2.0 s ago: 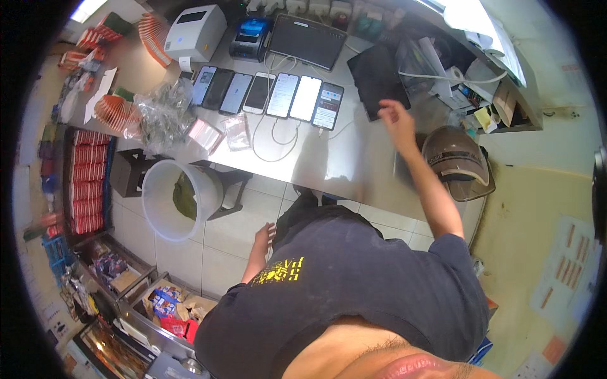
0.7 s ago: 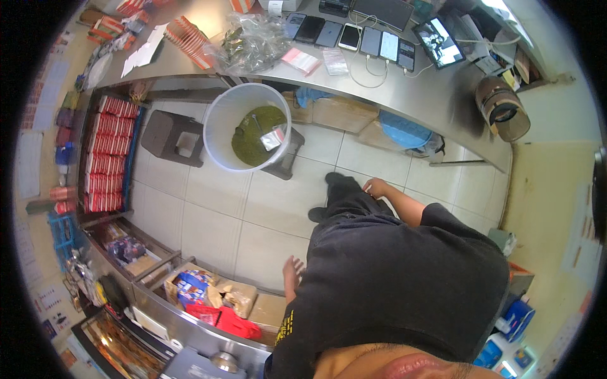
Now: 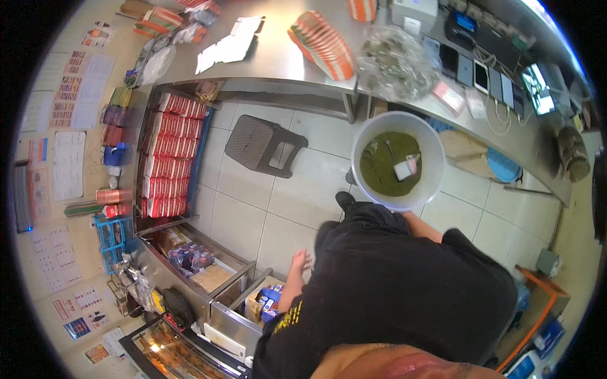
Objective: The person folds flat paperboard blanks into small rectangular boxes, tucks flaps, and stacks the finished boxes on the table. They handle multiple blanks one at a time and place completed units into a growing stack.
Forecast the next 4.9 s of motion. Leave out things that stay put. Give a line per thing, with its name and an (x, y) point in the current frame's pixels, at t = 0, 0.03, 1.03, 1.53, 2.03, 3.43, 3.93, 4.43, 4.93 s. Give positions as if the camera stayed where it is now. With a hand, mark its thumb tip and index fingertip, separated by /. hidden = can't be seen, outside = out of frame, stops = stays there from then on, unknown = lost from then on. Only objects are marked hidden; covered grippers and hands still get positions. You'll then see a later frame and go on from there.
orange, green and yellow paperboard box blank: (229, 45) (229, 45) (229, 45) (240, 41) (226, 20) (273, 125) (274, 128) (272, 123) (271, 122)
left hand: (307, 245)/(308, 246) (306, 251)/(308, 252) (236, 71)/(243, 53) (233, 51)/(236, 48) (210, 37)/(207, 35) (289, 122)/(291, 129) (285, 129)/(288, 131) (282, 130)/(287, 133) (281, 132)/(287, 133)
right hand: (391, 226)/(389, 222) (392, 225)/(390, 222) (322, 166)/(326, 168) (305, 140)/(310, 141) (283, 142)/(288, 142) (276, 132)/(279, 134) (285, 145)/(286, 145) (282, 136)/(284, 138) (279, 134)/(281, 137)

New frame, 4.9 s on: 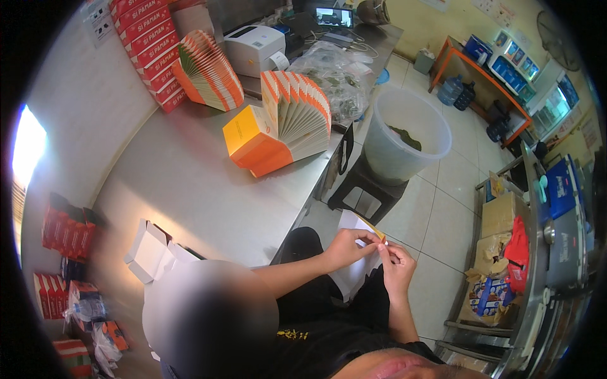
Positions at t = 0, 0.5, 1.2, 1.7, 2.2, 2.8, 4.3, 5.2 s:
orange, green and yellow paperboard box blank: (358, 258) (371, 253) (378, 264) (377, 259) (376, 263) (377, 266) (413, 218) (354, 238)
left hand: (376, 246)/(376, 240) (373, 239)/(373, 234) (377, 241)/(379, 233) (377, 238)/(377, 233) (378, 242)/(378, 237) (380, 246)/(370, 236) (372, 249)/(358, 211) (373, 248)/(372, 249)
right hand: (381, 247)/(383, 247) (395, 244)/(399, 251) (397, 240)/(396, 238) (384, 243)/(382, 242) (384, 244)/(384, 244) (376, 250)/(378, 244) (389, 254)/(396, 242) (378, 253)/(382, 257)

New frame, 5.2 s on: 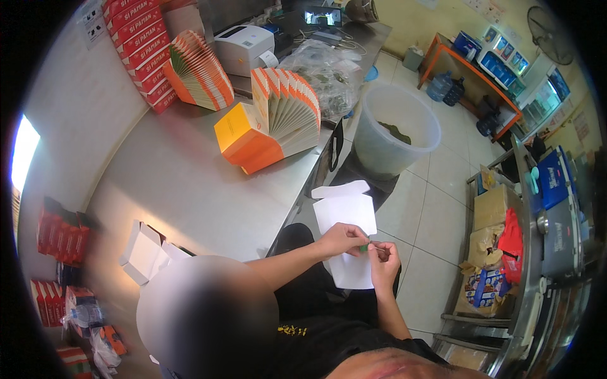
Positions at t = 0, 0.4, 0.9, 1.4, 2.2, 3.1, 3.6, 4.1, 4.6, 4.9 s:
orange, green and yellow paperboard box blank: (347, 232) (348, 224) (349, 249) (355, 247) (355, 249) (382, 255) (402, 257) (381, 251) (335, 220) (344, 234)
left hand: (367, 242)/(366, 243) (366, 232)/(365, 233) (368, 244)/(371, 242) (371, 245)/(373, 241) (370, 254)/(368, 253) (377, 261)/(375, 253) (368, 242)/(373, 239) (357, 240)/(359, 236) (318, 219)/(320, 210) (320, 222)/(320, 215)
right hand: (372, 246)/(376, 250) (369, 250)/(376, 251) (381, 242)/(376, 243) (381, 245)/(380, 247) (375, 252)/(377, 257) (395, 255)/(399, 258) (412, 265)/(414, 265) (384, 265)/(375, 267) (323, 209)/(323, 204) (331, 230)/(332, 223)

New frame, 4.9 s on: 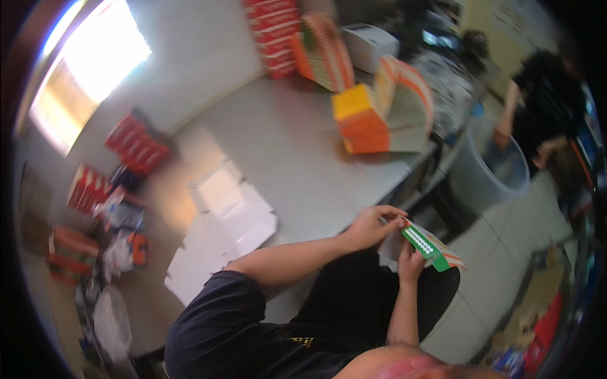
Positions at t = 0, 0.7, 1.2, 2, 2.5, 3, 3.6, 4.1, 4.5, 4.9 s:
orange, green and yellow paperboard box blank: (417, 244) (420, 249) (421, 252) (410, 260) (412, 239) (399, 251) (392, 258) (384, 255) (380, 256) (386, 252)
left hand: (402, 222)/(404, 216) (400, 229)/(400, 224) (402, 230)/(403, 223) (395, 241)/(395, 231) (389, 235)/(383, 231) (398, 248)/(394, 210) (397, 217)/(395, 218) (399, 226)/(400, 229) (400, 231)/(400, 235) (403, 232)/(402, 236)
right hand: (406, 238)/(409, 232) (398, 243)/(407, 235) (409, 240)/(404, 233) (390, 251)/(399, 240) (417, 241)/(430, 235) (430, 239)/(436, 236) (412, 243)/(419, 237) (414, 239)/(416, 239) (413, 242)/(410, 241) (416, 248)/(414, 245)

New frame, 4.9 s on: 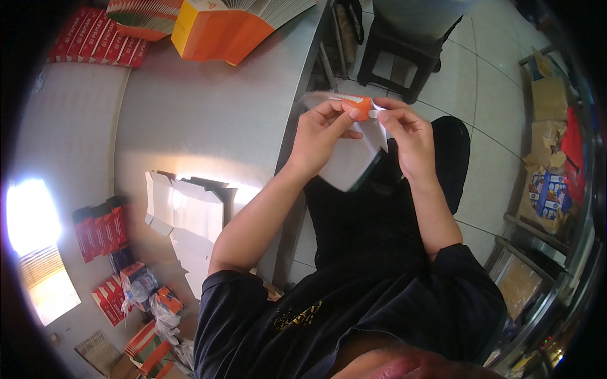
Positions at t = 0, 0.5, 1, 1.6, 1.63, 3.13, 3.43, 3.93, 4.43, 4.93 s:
orange, green and yellow paperboard box blank: (349, 142) (336, 139) (335, 139) (375, 134) (377, 138) (376, 136) (379, 137) (375, 141) (379, 138) (366, 144)
left hand: (352, 108)/(357, 111) (357, 114)/(358, 113) (358, 120)/(356, 112) (353, 116)/(350, 98) (352, 114)/(349, 96) (356, 113)/(355, 100) (357, 115)/(354, 97) (362, 119)/(352, 101) (363, 118)/(357, 102) (363, 120)/(354, 96)
right hand: (383, 116)/(378, 113) (370, 114)/(367, 113) (363, 116)/(373, 117) (410, 96)/(417, 102) (408, 96)/(414, 102) (364, 117)/(362, 113) (361, 117)/(365, 112) (361, 116)/(355, 112) (365, 116)/(360, 109) (369, 119)/(366, 113)

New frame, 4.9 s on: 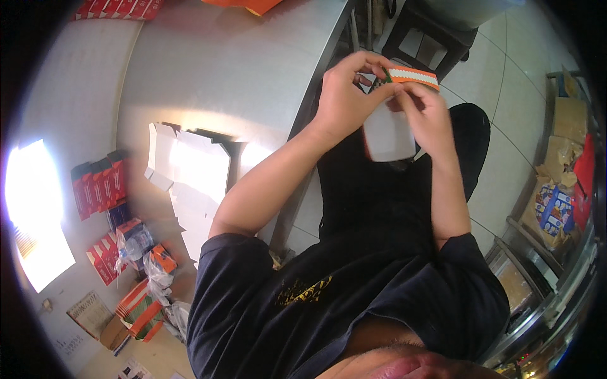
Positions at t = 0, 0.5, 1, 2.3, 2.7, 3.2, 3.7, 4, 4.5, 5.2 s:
orange, green and yellow paperboard box blank: (393, 114) (397, 133) (393, 135) (393, 115) (404, 94) (369, 71) (157, 6) outside outside outside
fanned stack of nested orange boxes: (249, 4) (249, 4) (249, 4) (249, 4) (249, 4) (249, 4) (249, 4) (249, 4) outside outside
left hand: (393, 88)/(387, 62) (391, 87)/(387, 64) (391, 80)/(385, 96) (388, 103)/(403, 82) (407, 114)/(383, 46) (418, 105)/(388, 33) (187, 16)/(166, 6) outside outside outside
right hand: (399, 88)/(395, 83) (441, 83)/(413, 68) (433, 77)/(407, 83) (405, 122)/(413, 78) (421, 97)/(431, 84) (411, 100)/(416, 77) (403, 105)/(400, 97) (392, 114)/(393, 112) (382, 122)/(384, 119) (382, 122)/(385, 121)

